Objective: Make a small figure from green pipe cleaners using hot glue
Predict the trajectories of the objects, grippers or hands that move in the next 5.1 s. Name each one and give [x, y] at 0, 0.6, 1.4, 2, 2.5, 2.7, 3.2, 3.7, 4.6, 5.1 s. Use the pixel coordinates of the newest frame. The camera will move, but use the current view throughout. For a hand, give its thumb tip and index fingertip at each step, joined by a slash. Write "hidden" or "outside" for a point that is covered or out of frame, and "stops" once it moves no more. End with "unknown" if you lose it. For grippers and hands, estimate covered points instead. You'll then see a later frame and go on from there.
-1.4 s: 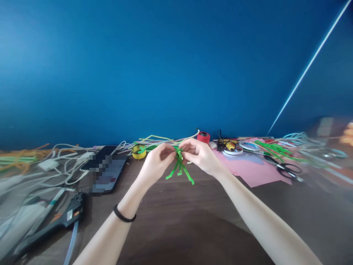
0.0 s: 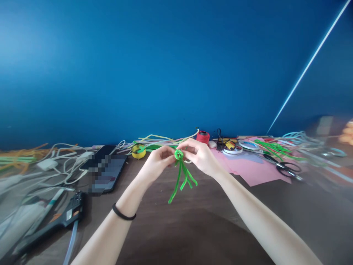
right hand: [181, 151]/[178, 150] [183, 153]/[175, 152] [181, 154]/[180, 154] [182, 157]/[183, 160] [181, 159]/[181, 162] [180, 158]/[182, 161] [178, 155]/[182, 161] [182, 149]/[184, 155] [180, 152]/[184, 157] [184, 145]/[187, 152]

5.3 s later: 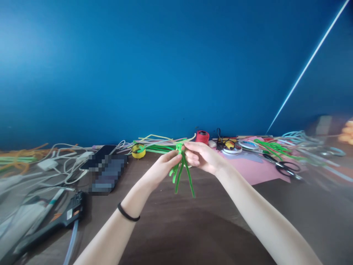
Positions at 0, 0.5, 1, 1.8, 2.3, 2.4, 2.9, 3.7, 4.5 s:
green pipe cleaner figure: [183, 158] [169, 145] [152, 142] [155, 151] [159, 152] [159, 151] [161, 152] [176, 155] [178, 147]
left hand: [183, 155]/[186, 155] [172, 144]/[175, 144] [155, 138]/[159, 140] [158, 140]/[161, 142] [166, 149]/[168, 147] [166, 148]/[165, 149] [165, 144]/[164, 146] [179, 149]/[182, 154] [180, 150]/[183, 152]
right hand: [184, 144]/[185, 151] [181, 153]/[179, 149] [181, 160]/[178, 162] [185, 163]/[187, 168] [196, 147]/[193, 150] [197, 147]/[195, 150] [193, 156]/[190, 152] [183, 149]/[178, 150] [178, 151]/[177, 153]

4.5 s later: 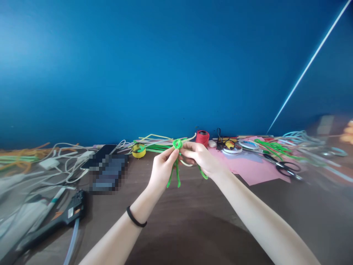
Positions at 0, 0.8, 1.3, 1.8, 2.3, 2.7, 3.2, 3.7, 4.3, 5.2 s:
green pipe cleaner figure: [178, 147] [176, 152] [174, 160] [125, 163] [122, 140] [135, 135] [159, 148] [149, 166] [134, 165] [121, 148]
black hot glue gun: [68, 211] [68, 211] [68, 211] [68, 211] [116, 206] [149, 202] [207, 186] [208, 182] [208, 183] [218, 167]
left hand: [180, 150]/[183, 151] [176, 150]/[176, 152] [181, 155]/[179, 156] [129, 155]/[131, 152] [125, 129]/[131, 125] [135, 125]/[141, 120] [160, 139]/[163, 136] [149, 162]/[151, 160] [133, 162]/[131, 160] [120, 144]/[121, 144]
right hand: [178, 151]/[177, 153] [180, 153]/[181, 160] [186, 149]/[183, 154] [141, 189]/[139, 204] outside/[61, 252] [171, 220]/[162, 223] [237, 191]/[227, 198] [209, 186]/[218, 192] [215, 195]/[216, 192] [216, 178]/[213, 173]

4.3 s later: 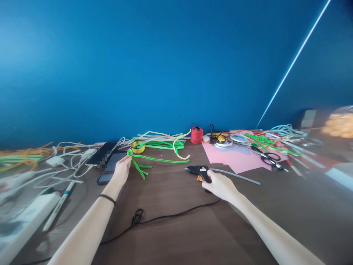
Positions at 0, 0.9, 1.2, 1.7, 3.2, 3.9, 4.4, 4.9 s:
green pipe cleaner figure: [135, 160] [123, 146] [144, 151] [168, 168] [161, 177] [172, 165] [168, 164] [169, 164]
black hot glue gun: [201, 174] [210, 159] [192, 150] [197, 154] [248, 162] [195, 162] [191, 168] [191, 167]
left hand: [134, 158]/[132, 156] [121, 142]/[123, 142] [144, 149]/[144, 151] [171, 163]/[169, 164] [163, 171]/[163, 172] [173, 162]/[176, 163] [172, 162]/[173, 167] [172, 162]/[173, 168]
right hand: [205, 182]/[206, 180] [205, 168]/[203, 165] [188, 154]/[188, 149] [194, 160]/[190, 157] [241, 165]/[238, 170] [188, 167]/[186, 165] [183, 171]/[184, 174] [183, 171]/[185, 176]

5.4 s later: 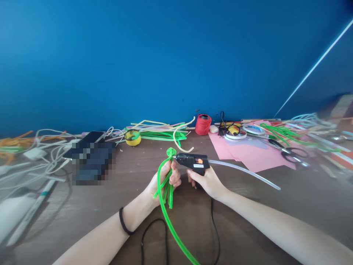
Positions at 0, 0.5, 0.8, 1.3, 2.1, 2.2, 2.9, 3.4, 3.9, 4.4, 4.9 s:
green pipe cleaner figure: [169, 163] [168, 163] [167, 163] [168, 163] [164, 157] [162, 155] [163, 150] [162, 143] stops
black hot glue gun: [195, 163] [195, 163] [195, 164] [196, 164] [197, 155] [196, 156] [197, 166] [196, 167] [194, 169] [192, 173] [192, 173]
left hand: [172, 161]/[173, 169] [172, 161]/[172, 169] [172, 162]/[172, 170] [171, 162]/[171, 170] [169, 157]/[168, 167] [167, 155]/[167, 163] [165, 150]/[169, 162] [155, 149]/[156, 151] [157, 152]/[153, 161] [163, 145]/[163, 159] [164, 146]/[159, 162]
right hand: [186, 171]/[191, 179] [186, 171]/[190, 179] [186, 171]/[190, 179] [186, 172]/[191, 180] [191, 162]/[193, 167] [191, 160]/[192, 163] [198, 155]/[203, 167] [163, 162]/[165, 170] [167, 157]/[165, 171] [177, 149]/[175, 163] [178, 149]/[174, 157]

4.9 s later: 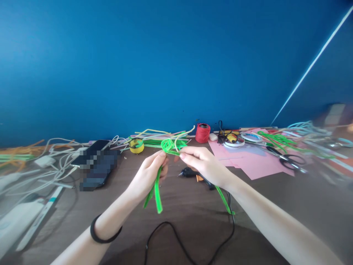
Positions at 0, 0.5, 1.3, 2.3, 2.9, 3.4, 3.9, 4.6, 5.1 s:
green pipe cleaner figure: [166, 151] [170, 151] [170, 155] [170, 153] [170, 154] [172, 155] [173, 157] stops
left hand: [168, 152]/[164, 166] [167, 156]/[166, 161] [165, 160]/[162, 167] [168, 155]/[166, 166] [170, 159]/[166, 173] [172, 157]/[165, 178] [173, 156]/[165, 174] [174, 156]/[165, 176] [173, 158]/[179, 163]
right hand: [180, 155]/[177, 163] [178, 158]/[181, 164] [175, 163]/[178, 171] [179, 157]/[180, 162] [178, 157]/[179, 162] [178, 156]/[180, 160] [177, 160]/[182, 161] [176, 160]/[177, 159] [175, 160]/[178, 159]

